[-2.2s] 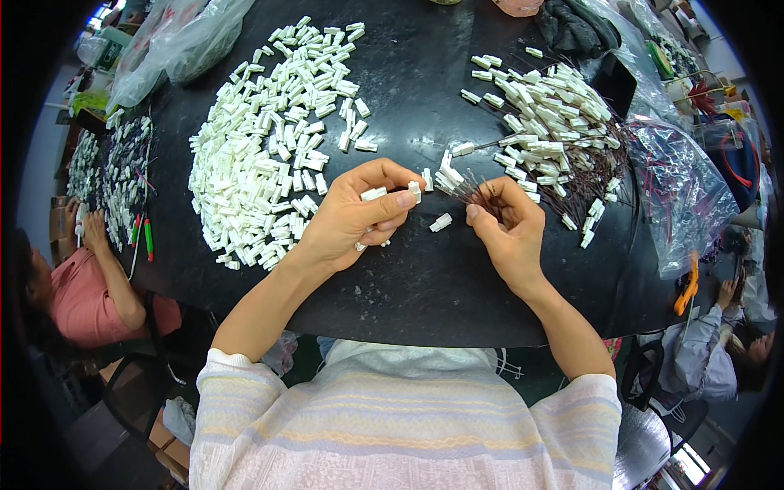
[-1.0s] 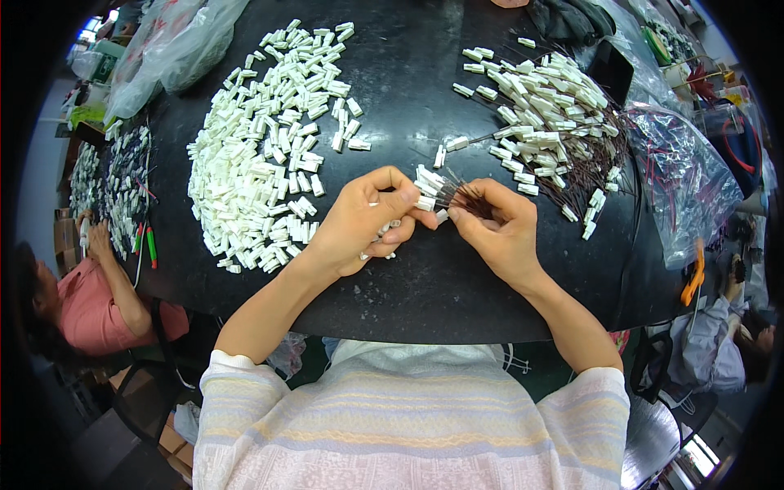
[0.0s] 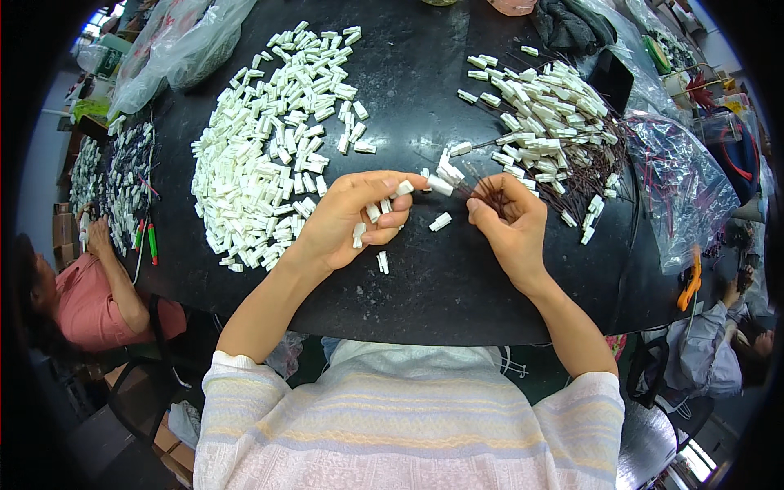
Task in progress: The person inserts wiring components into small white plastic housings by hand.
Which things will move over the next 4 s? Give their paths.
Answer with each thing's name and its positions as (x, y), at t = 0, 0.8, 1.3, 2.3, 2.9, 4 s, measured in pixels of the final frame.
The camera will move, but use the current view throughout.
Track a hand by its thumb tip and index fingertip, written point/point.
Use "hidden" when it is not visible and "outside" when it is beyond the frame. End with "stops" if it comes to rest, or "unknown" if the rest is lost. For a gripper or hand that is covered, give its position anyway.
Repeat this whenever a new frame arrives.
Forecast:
bundle of brown wires: (473, 191) (463, 209) (465, 210) (475, 182) (462, 203) (455, 192)
left hand: (398, 177)/(424, 186) (414, 211)/(417, 193) (420, 219)/(425, 209) (400, 183)/(418, 183) (399, 177)/(402, 190) (401, 183)/(419, 185)
right hand: (471, 203)/(476, 198) (461, 218)/(466, 211) (455, 217)/(458, 210) (480, 191)/(478, 185) (463, 210)/(466, 208) (470, 195)/(468, 188)

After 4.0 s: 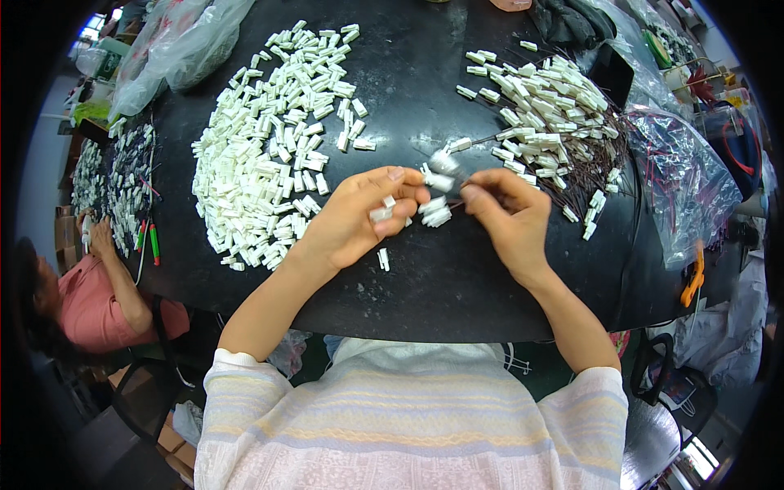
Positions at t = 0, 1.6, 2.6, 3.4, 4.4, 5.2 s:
bundle of brown wires: (458, 189) (475, 183) (464, 197) (487, 164) (464, 197) (464, 200)
handful of white plastic housings: (383, 211) (385, 194) (411, 194) (384, 182) (409, 188) (402, 202)
left hand: (404, 179)/(422, 182) (389, 165)/(399, 175) (408, 184)/(409, 193) (390, 170)/(418, 160) (414, 191)/(423, 184) (427, 214)/(433, 200)
right hand: (474, 191)/(472, 185) (483, 196)/(487, 194) (461, 210)/(467, 206) (488, 179)/(489, 177) (466, 208)/(470, 207) (464, 210)/(464, 204)

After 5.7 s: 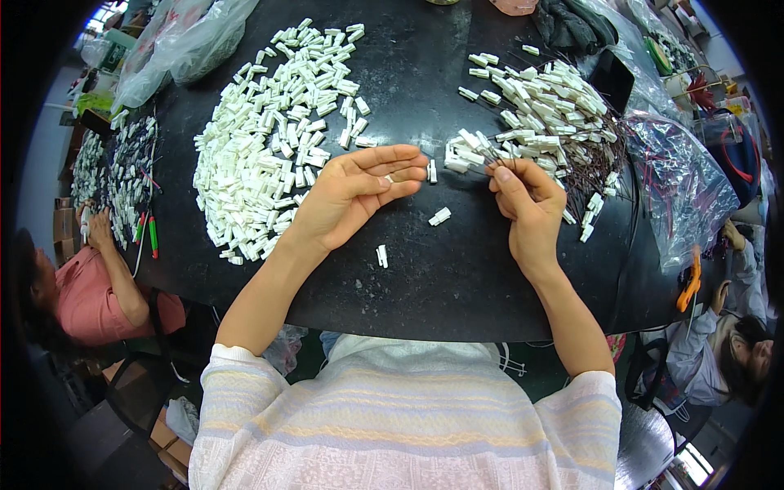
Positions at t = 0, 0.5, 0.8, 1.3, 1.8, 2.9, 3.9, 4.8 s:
bundle of brown wires: (490, 160) (580, 127) (593, 99) hidden hidden hidden hidden hidden
white plastic housing: (440, 217) (440, 217) (440, 217) (440, 217) (440, 217) hidden (432, 201) (453, 178)
white plastic housing: (382, 256) (382, 256) (382, 256) (382, 256) (382, 256) (382, 256) (382, 256) (397, 242)
white plastic housing: hidden hidden hidden (417, 198) (428, 197) (444, 214) (440, 224) (445, 201)
pair of thin brown wires: hidden hidden hidden (682, 101) (472, 199) (459, 208) (461, 215) (475, 198)
left hand: (397, 172)/(418, 152) (404, 193)/(427, 178) (405, 188)/(430, 175) (395, 167)/(409, 154) (424, 205)/(427, 194) (433, 218)/(436, 204) (420, 206)/(424, 195) (392, 252)/(402, 242)
right hand: (500, 173)/(491, 169) (597, 130)/(589, 129) (615, 105)/(614, 102) (674, 107)/(662, 97) (476, 205)/(478, 205) (463, 219)/(464, 215) (473, 217)/(479, 217) (493, 197)/(496, 195)

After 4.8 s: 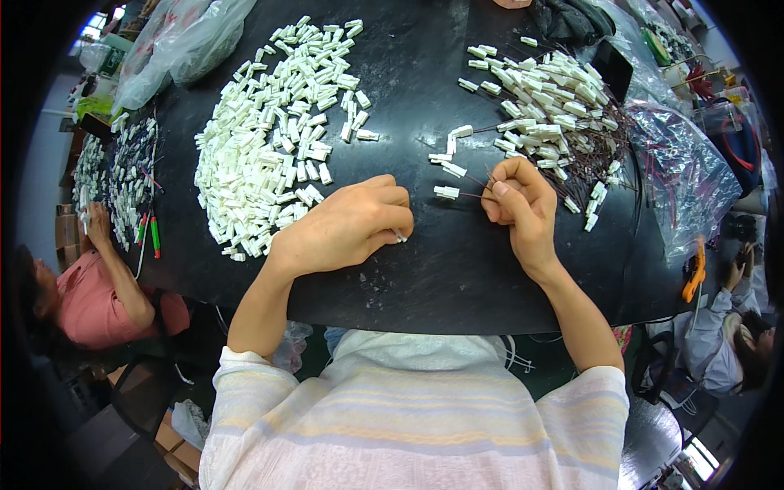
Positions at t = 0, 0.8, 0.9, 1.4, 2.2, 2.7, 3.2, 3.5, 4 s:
white plastic housing: (399, 235) (417, 184) (421, 182) (437, 198) (443, 208) (464, 204) (463, 223) (457, 219) (459, 212)
white plastic housing: (440, 158) (440, 158) (440, 158) (440, 158) (440, 158) (435, 175) (438, 192) (442, 199) (449, 189)
pair of thin brown wires: hidden hidden (481, 189) (454, 198) (455, 202) (471, 189) (468, 202) (464, 205) (469, 199)
left hand: (394, 245)/(404, 234) (413, 168)/(409, 175) (417, 165)/(414, 174) (428, 187)/(425, 189) (432, 171)/(430, 157) (420, 178)/(423, 174) (423, 189)/(430, 185) (428, 194)/(435, 192) (434, 159)/(433, 143)
right hand: (494, 187)/(497, 185) (557, 152)/(560, 150) (495, 192)/(498, 190) (462, 208)/(468, 203) (461, 213)/(466, 212) (484, 198)/(487, 204) (484, 209)/(486, 213) (479, 210)/(478, 212) (479, 203)/(479, 206)

